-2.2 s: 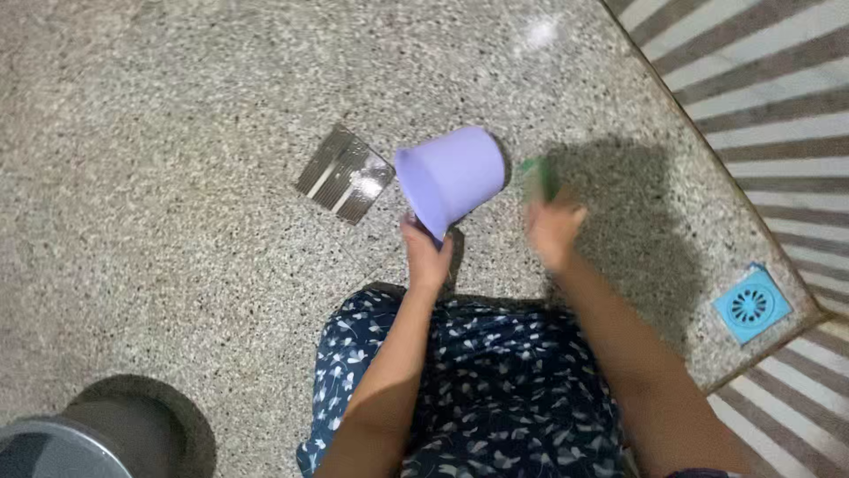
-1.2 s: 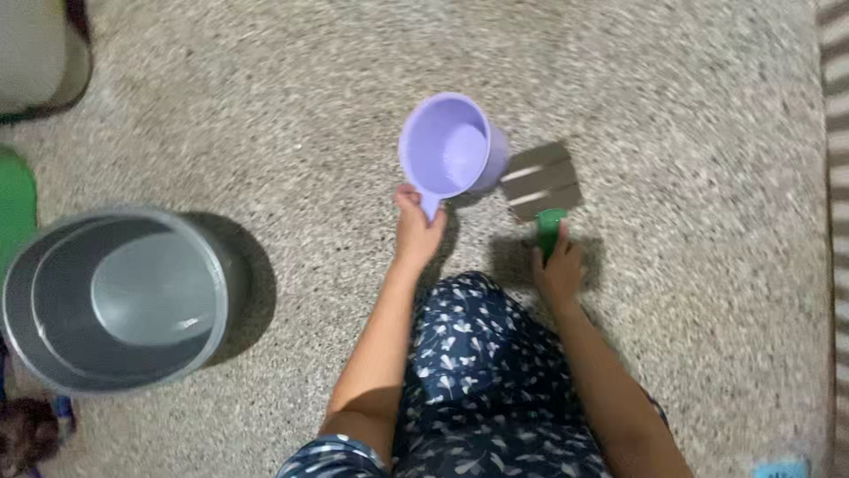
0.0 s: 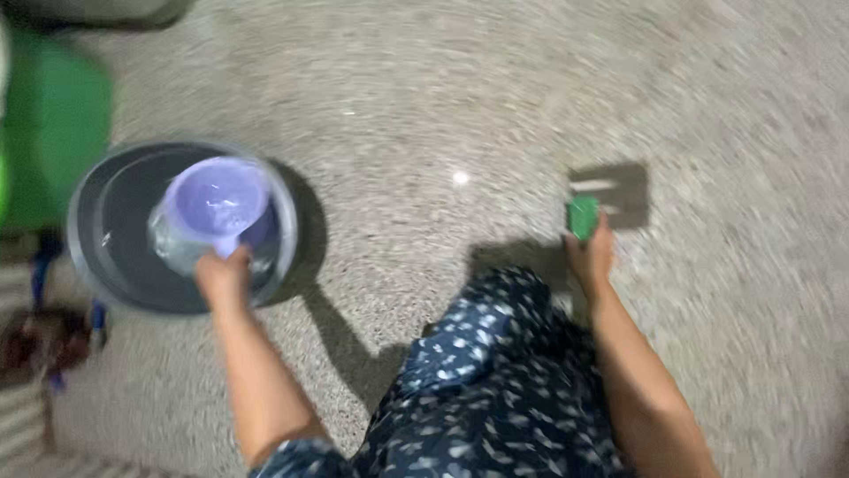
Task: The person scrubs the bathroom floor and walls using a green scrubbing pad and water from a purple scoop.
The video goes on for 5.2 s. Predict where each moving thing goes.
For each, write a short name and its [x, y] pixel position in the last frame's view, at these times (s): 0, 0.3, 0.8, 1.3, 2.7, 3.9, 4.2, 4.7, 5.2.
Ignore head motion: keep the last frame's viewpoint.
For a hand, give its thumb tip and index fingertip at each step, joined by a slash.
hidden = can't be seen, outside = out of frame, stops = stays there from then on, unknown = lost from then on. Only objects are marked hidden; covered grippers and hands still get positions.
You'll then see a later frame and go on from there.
purple plastic scoop: [219, 203] [232, 183] [580, 207] [666, 223] [749, 212] stops
green scrubbing pad: [582, 218] [600, 219] [622, 225] [641, 278] [775, 356] [743, 294] [785, 273] outside outside
left hand: [245, 250]/[233, 256] [252, 246]/[239, 243] [529, 248]/[524, 215] [620, 256]/[612, 227] [672, 363]/[681, 283] [681, 316]/[684, 282] stops
right hand: [569, 236]/[603, 208] [581, 233]/[606, 215] [630, 226]/[623, 214] [630, 282]/[637, 260] [765, 351]/[777, 356] [740, 317]/[759, 297] [757, 290]/[758, 270] [845, 309]/outside outside/[844, 322]

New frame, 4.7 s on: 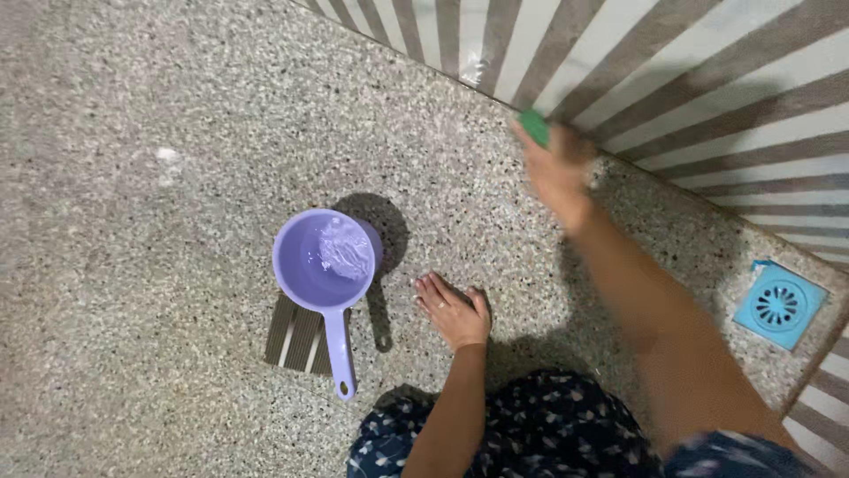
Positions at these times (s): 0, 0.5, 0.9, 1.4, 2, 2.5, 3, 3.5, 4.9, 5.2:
green scrubbing pad: [535, 129] [534, 127] [535, 125] [617, 166] [592, 155] [570, 146] [575, 150] [622, 172] [657, 182] [740, 224]
right hand: [510, 146]/[517, 124] [520, 143]/[536, 138] [530, 154]/[516, 127] [592, 195]/[614, 163] [559, 149]/[640, 179] [538, 143]/[632, 161] [544, 144]/[631, 165] [593, 163]/[684, 192] [627, 176]/[714, 201] [700, 195]/[795, 245]

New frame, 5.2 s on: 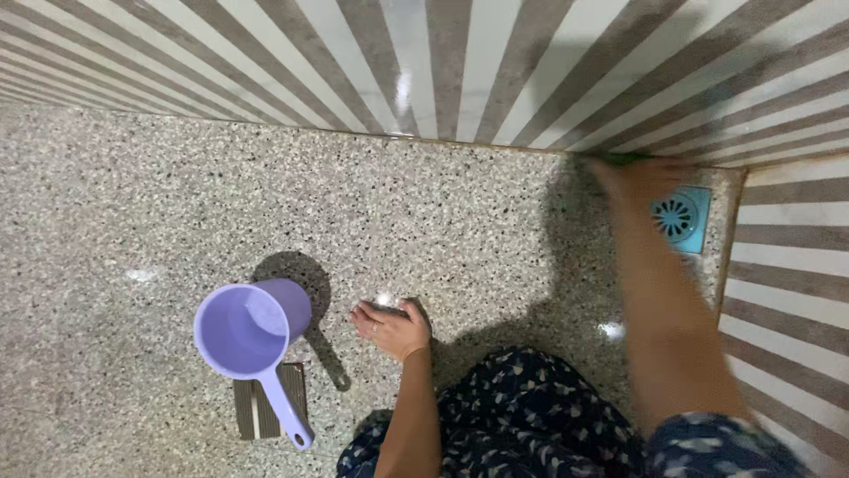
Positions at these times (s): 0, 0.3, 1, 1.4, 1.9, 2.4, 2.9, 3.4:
green scrubbing pad: [621, 159] [469, 154] [489, 151] [600, 161] [653, 164] [634, 165] [457, 150] [643, 157]
right hand: [576, 148]/[674, 160] [443, 164]/[526, 145] [462, 156]/[551, 151] [562, 155]/[652, 163] [621, 166]/[715, 166] [604, 165]/[695, 163] [424, 151]/[505, 150] [609, 151]/[715, 157]

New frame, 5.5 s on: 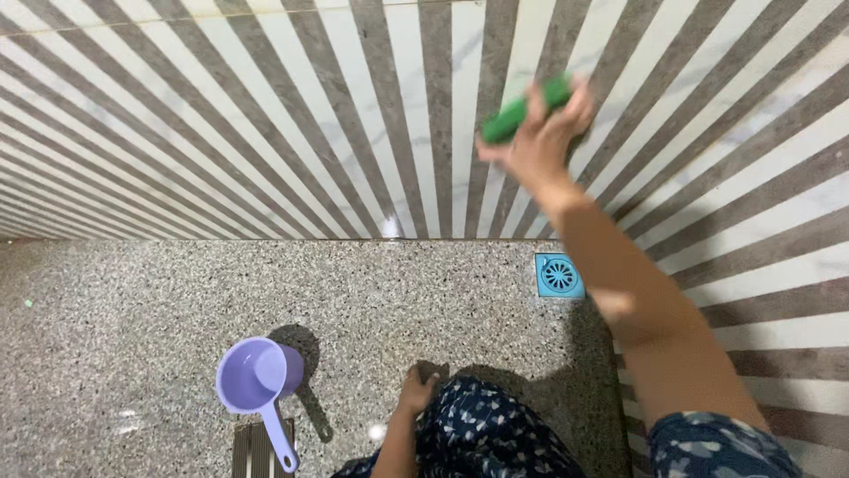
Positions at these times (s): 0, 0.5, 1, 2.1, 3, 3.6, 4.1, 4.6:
purple plastic scoop: [259, 377] [259, 377] [259, 377] [331, 381] [398, 283] [410, 264] [404, 256] [383, 258]
green scrubbing pad: [524, 112] [521, 84] [484, 41] [476, 304] [434, 216] outside [454, 8] [380, 37]
left hand: [441, 369]/[421, 358] [449, 335]/[430, 320] [435, 327]/[415, 311] [349, 385]/[353, 397] [415, 349]/[405, 343] [419, 321]/[417, 317] [418, 309]/[414, 307] [402, 307]/[400, 307]
right hand: [482, 150]/[536, 83] [483, 126]/[519, 57] [471, 117]/[447, 18] [466, 280]/[472, 277] [430, 219]/[419, 227] [526, 39]/outside outside [403, 53]/[351, 67]

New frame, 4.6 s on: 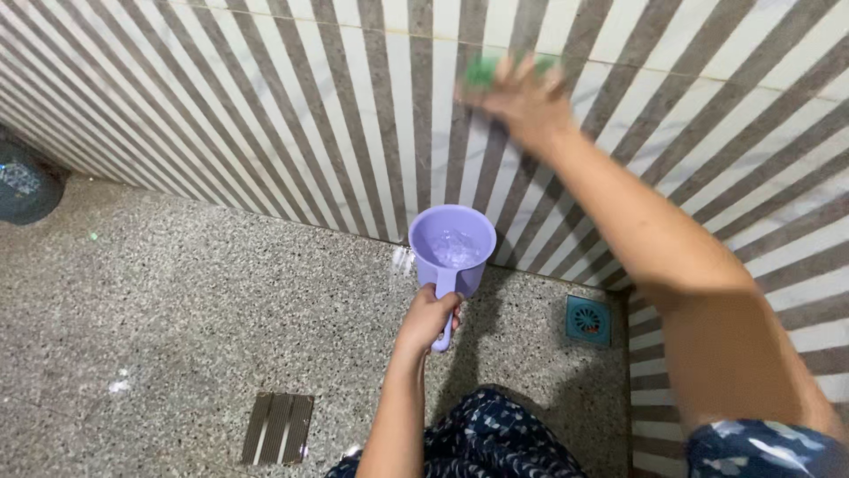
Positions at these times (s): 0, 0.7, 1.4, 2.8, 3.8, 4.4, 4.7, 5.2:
purple plastic scoop: [451, 250] [432, 257] [381, 311] [310, 327] stops
green scrubbing pad: [501, 70] [507, 158] [511, 215] [470, 301] [577, 306] [562, 297] [530, 292] [504, 282]
left hand: [459, 295]/[454, 296] [443, 302]/[439, 302] [397, 362]/[392, 360] [433, 365]/[384, 355] [518, 390]/[461, 350] [518, 388]/[462, 349] [518, 392]/[463, 352] [494, 382]/[453, 348]
right hand: [515, 87]/[472, 88] [501, 29]/[492, 23] [526, 228]/[473, 212] [465, 315]/[460, 297] [565, 328]/[569, 301] [567, 300]/[579, 296] [527, 300]/[541, 286] [501, 294]/[495, 275]

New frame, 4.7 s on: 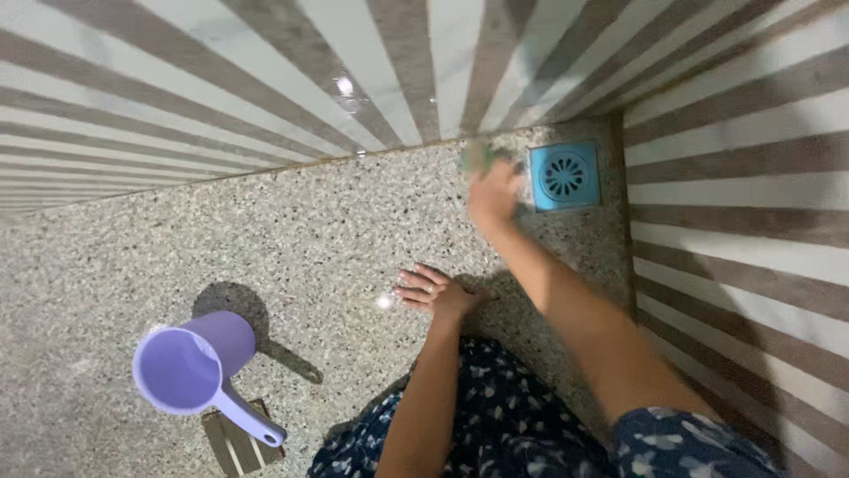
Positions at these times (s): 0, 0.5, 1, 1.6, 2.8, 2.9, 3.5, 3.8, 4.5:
purple plastic scoop: [191, 366] [191, 366] [191, 366] [191, 366] [191, 366] [191, 366] [191, 366] [191, 366] [171, 425]
green scrubbing pad: [478, 159] [437, 157] [369, 294] [344, 303] [328, 289] [336, 327] [342, 341] [332, 309] hidden
left hand: [492, 294]/[415, 268] [463, 289]/[401, 268] [411, 320]/[349, 313] [372, 340]/[329, 354] [395, 343]/[342, 343] [389, 342]/[333, 342] [338, 366]/[331, 356] [276, 396]/[298, 375] [284, 434]/[287, 437]
right hand: [476, 174]/[491, 142] [437, 177]/[421, 152] [384, 271]/[360, 275] [352, 302]/[338, 293] [344, 304]/[326, 296] [355, 343]/[341, 338] [352, 338]/[339, 329] [350, 351]/[350, 323] [320, 362]/[308, 345]

